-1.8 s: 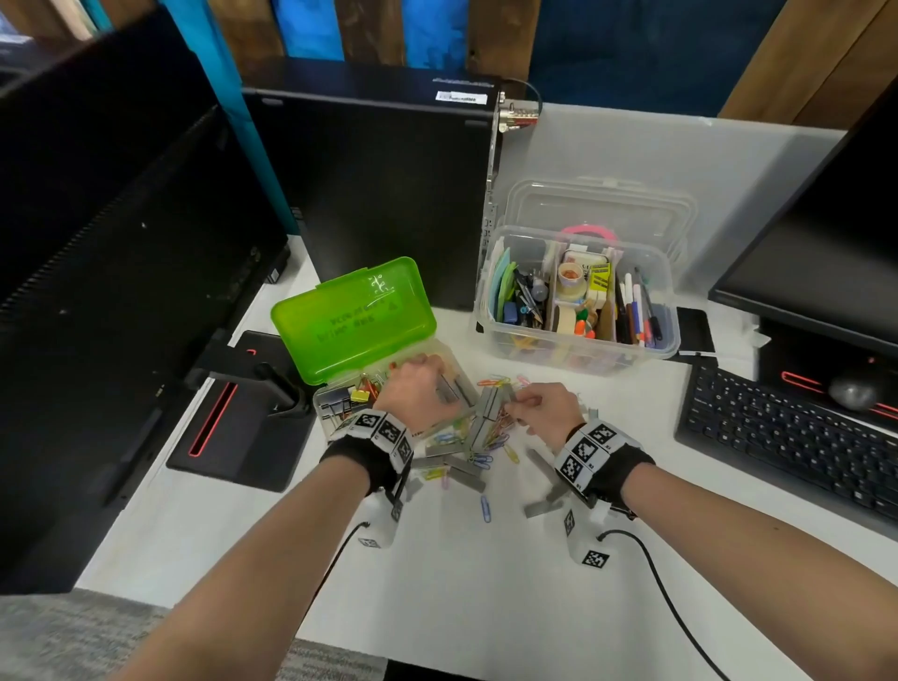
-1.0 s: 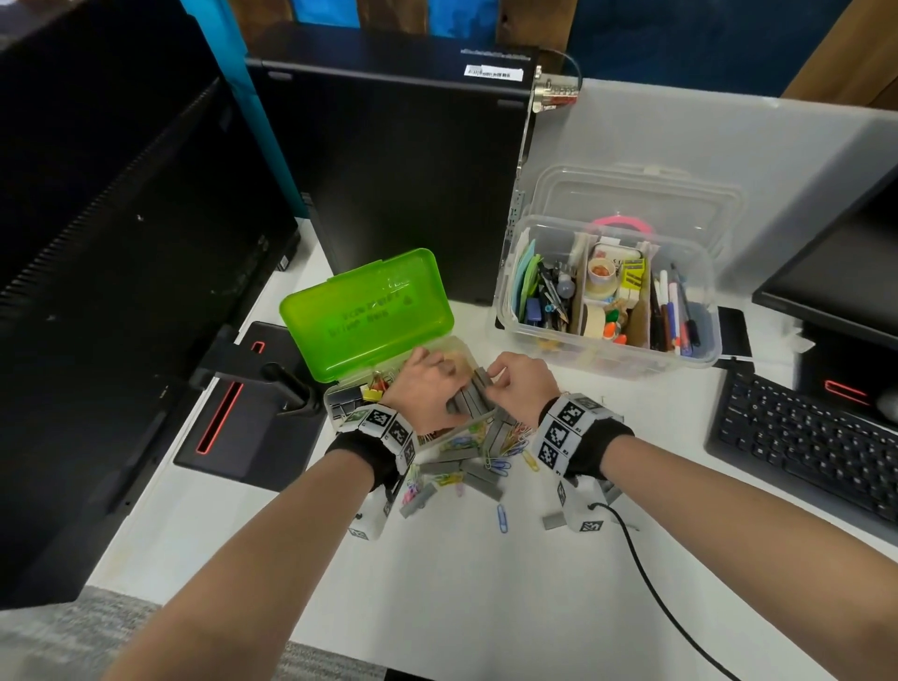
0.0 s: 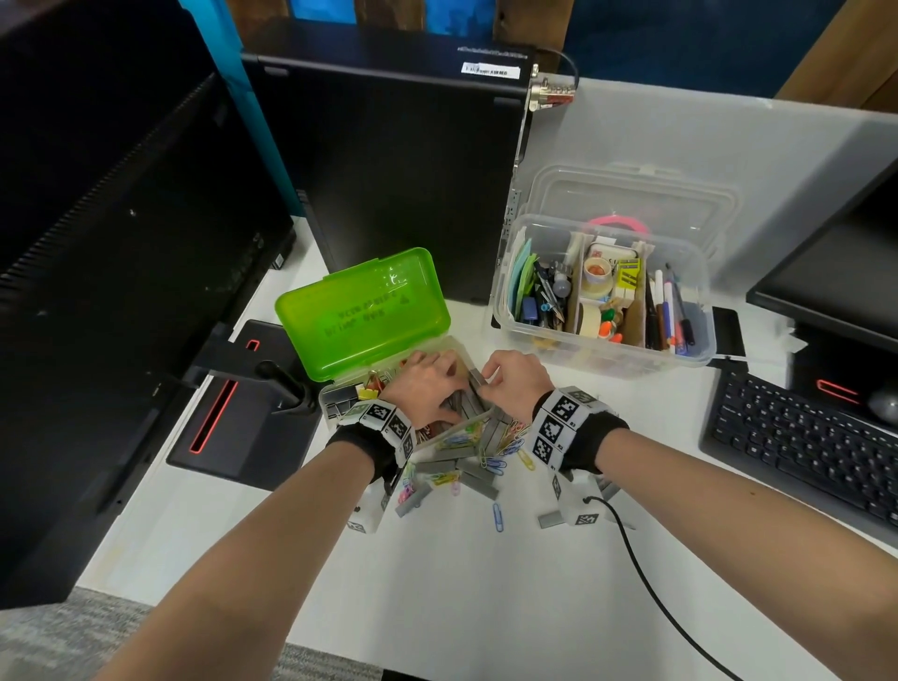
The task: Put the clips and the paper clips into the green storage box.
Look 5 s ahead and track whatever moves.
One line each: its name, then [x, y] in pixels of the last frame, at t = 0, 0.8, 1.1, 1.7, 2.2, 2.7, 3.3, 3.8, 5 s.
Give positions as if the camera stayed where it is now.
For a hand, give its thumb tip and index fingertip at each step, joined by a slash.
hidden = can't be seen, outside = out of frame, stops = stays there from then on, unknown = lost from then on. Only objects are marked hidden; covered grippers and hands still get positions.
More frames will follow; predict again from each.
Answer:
grey staple strip: [477, 379] [478, 378] [476, 379] [465, 389] [456, 400] hidden hidden hidden hidden
left hand: [465, 413]/[467, 380] [461, 416]/[464, 381] [458, 400]/[465, 381] [430, 407]/[468, 397] [441, 399]/[442, 378] [466, 431]/[441, 386] [489, 402]/[486, 392] [500, 412]/[499, 397] [557, 422]/[547, 427]
right hand: [481, 387]/[484, 379] [480, 387]/[482, 381] [476, 389]/[479, 382] [470, 397]/[475, 388] [469, 396]/[465, 381] [463, 396]/[457, 391] [534, 390]/[520, 382] [571, 461]/[562, 459] [567, 420]/[562, 412]

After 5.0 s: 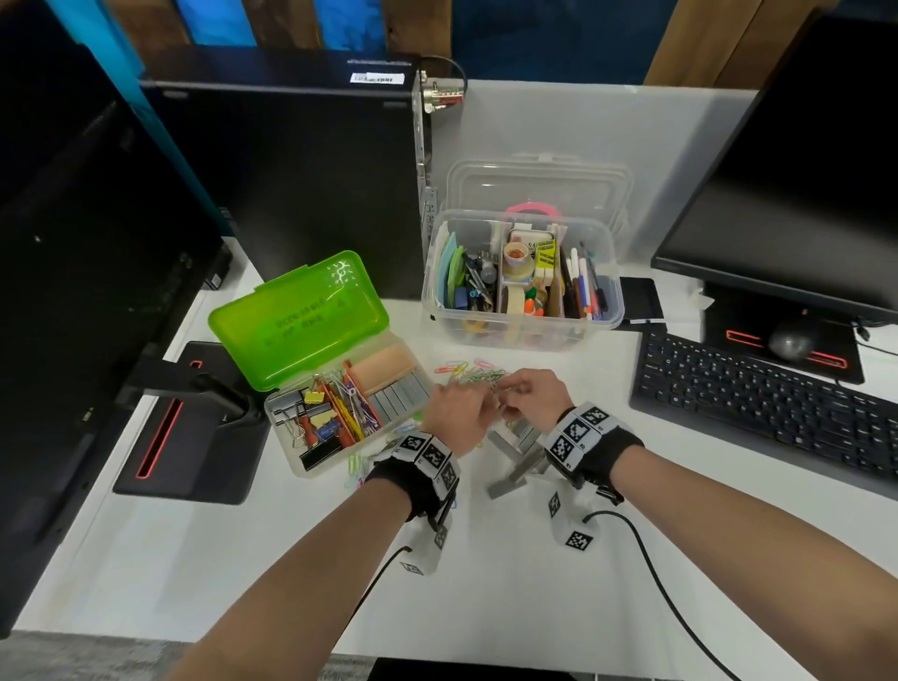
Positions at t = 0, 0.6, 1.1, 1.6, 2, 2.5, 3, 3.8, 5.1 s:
grey staple strip: [497, 392] [521, 380] [489, 346] hidden hidden hidden hidden hidden hidden
grey staple strip: hidden hidden [431, 391] [383, 355] [372, 359] [372, 362] [377, 364] [401, 368] [438, 361]
left hand: [493, 397]/[487, 404] [496, 434]/[494, 426] [425, 386]/[424, 387] [372, 357]/[371, 357] [362, 361]/[361, 361] [363, 363]/[359, 364] [368, 365]/[364, 364] [399, 373]/[394, 373] [408, 380]/[404, 382]
right hand: [504, 395]/[499, 388] [523, 385]/[534, 373] [467, 361]/[479, 351] [405, 370]/[398, 366] [401, 373]/[400, 372] [403, 362]/[400, 364] [418, 378]/[406, 373] [413, 359]/[407, 355] [450, 347]/[437, 345]

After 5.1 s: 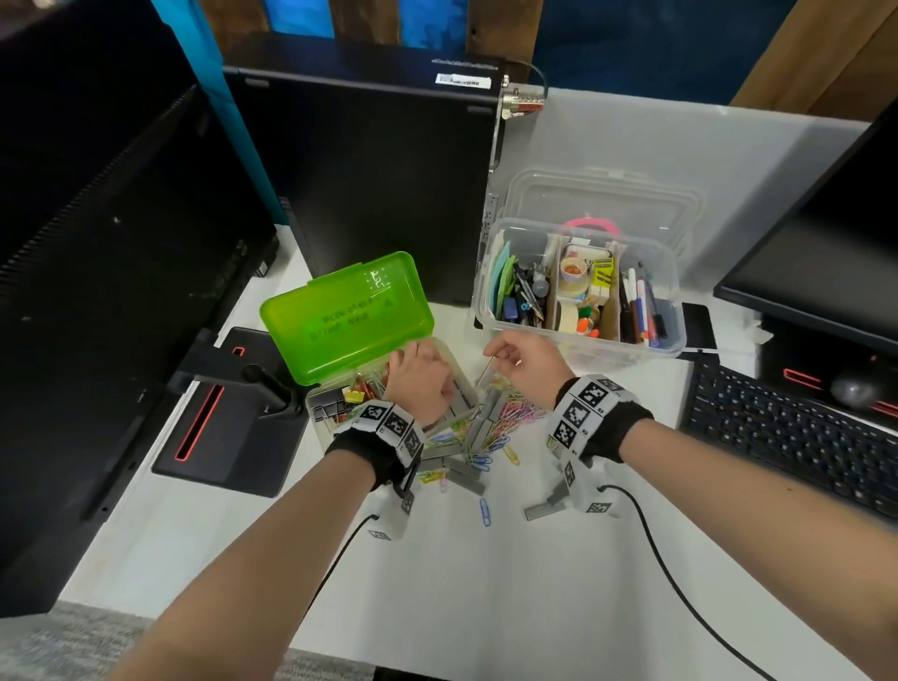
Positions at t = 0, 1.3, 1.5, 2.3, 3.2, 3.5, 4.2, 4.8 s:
left hand: [452, 389]/[447, 391] [428, 397]/[453, 391] [425, 399]/[450, 391] [421, 401]/[442, 392] [451, 394]/[455, 382] [482, 420]/[491, 410] [533, 433]/[540, 418] [540, 404]/[547, 396]
right hand: [499, 360]/[486, 357] [460, 376]/[451, 379] [452, 376]/[449, 379] [469, 376]/[452, 374] [474, 383]/[474, 392] [534, 389]/[527, 395] [582, 445]/[557, 439] [585, 441]/[569, 439]

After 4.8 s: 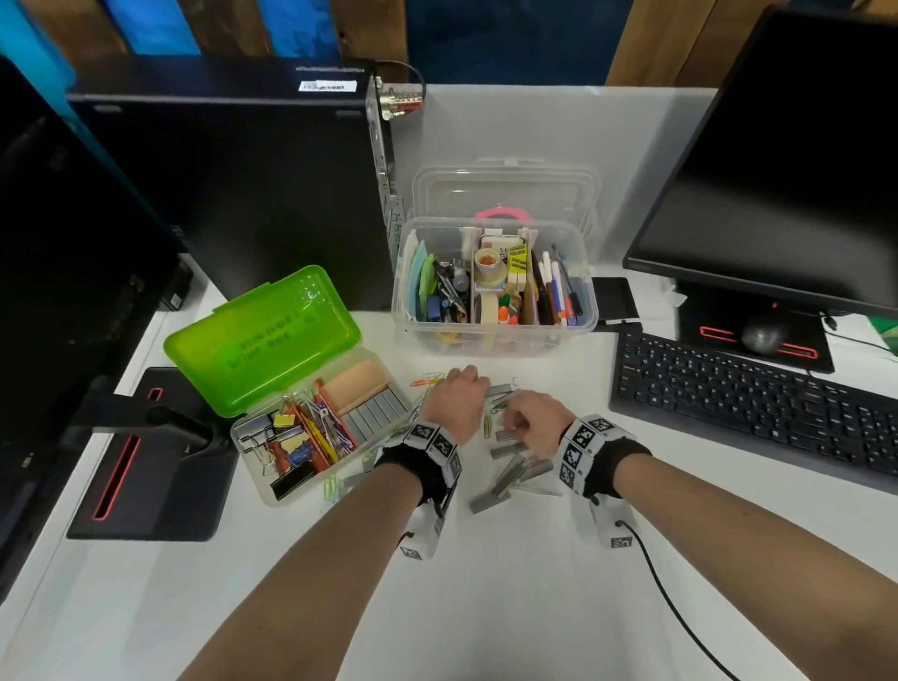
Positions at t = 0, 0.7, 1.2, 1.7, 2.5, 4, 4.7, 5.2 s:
grey staple strip: [498, 389] [483, 379] [472, 371] [483, 398] hidden [468, 374] [462, 382] [403, 399]
grey staple strip: hidden hidden [516, 393] [532, 403] hidden [489, 393] [477, 397] hidden
left hand: [473, 397]/[481, 388] [483, 388]/[488, 370] [464, 376]/[467, 360] [479, 396]/[478, 391] [469, 373]/[475, 383] [475, 377]/[477, 385] [468, 396]/[459, 394] [412, 417]/[411, 363]
right hand: [522, 427]/[507, 427] [517, 434]/[514, 429] [519, 396]/[519, 389] [536, 396]/[539, 391] [529, 398]/[538, 397] [484, 394]/[496, 391] [473, 384]/[475, 393] [401, 375]/[413, 384]

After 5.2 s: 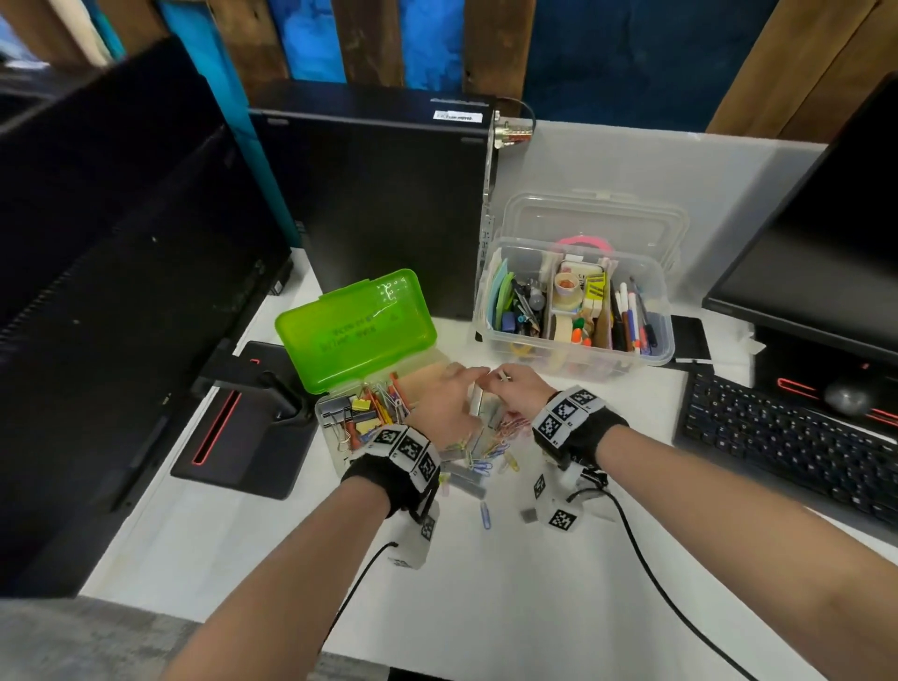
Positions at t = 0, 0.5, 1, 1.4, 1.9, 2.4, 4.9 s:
grey staple strip: [476, 400] [437, 396] [424, 403] [416, 407] [416, 400] [425, 397] hidden
left hand: [482, 419]/[486, 369] [446, 412]/[442, 369] [430, 418]/[418, 391] [426, 418]/[410, 386] [429, 413]/[416, 377] [437, 416]/[425, 376] [402, 413]/[429, 397]
right hand: [476, 378]/[486, 388] [436, 380]/[447, 388] [455, 381]/[454, 393] [430, 400]/[436, 383] [427, 393]/[427, 393] [434, 402]/[436, 401] [431, 411]/[436, 393]

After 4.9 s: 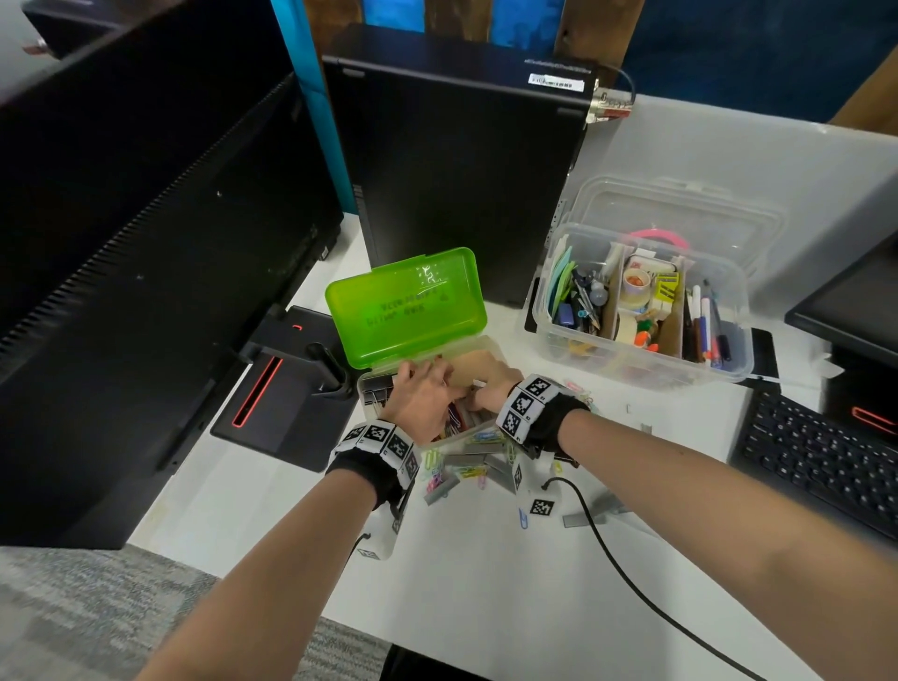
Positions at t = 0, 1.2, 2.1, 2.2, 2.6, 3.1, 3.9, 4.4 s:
left hand: [447, 400]/[475, 386] [442, 400]/[465, 391] [447, 396]/[459, 382] [446, 394]/[457, 376] [456, 399]/[462, 376] [587, 430]/[591, 429] [612, 472]/[616, 454] [604, 452]/[599, 447]
right hand: [476, 401]/[481, 381] [477, 393]/[470, 393] [497, 388]/[479, 390] [500, 385]/[481, 386] [506, 381]/[484, 382] [660, 413]/[656, 419] [651, 420]/[656, 414] [656, 419]/[668, 414]

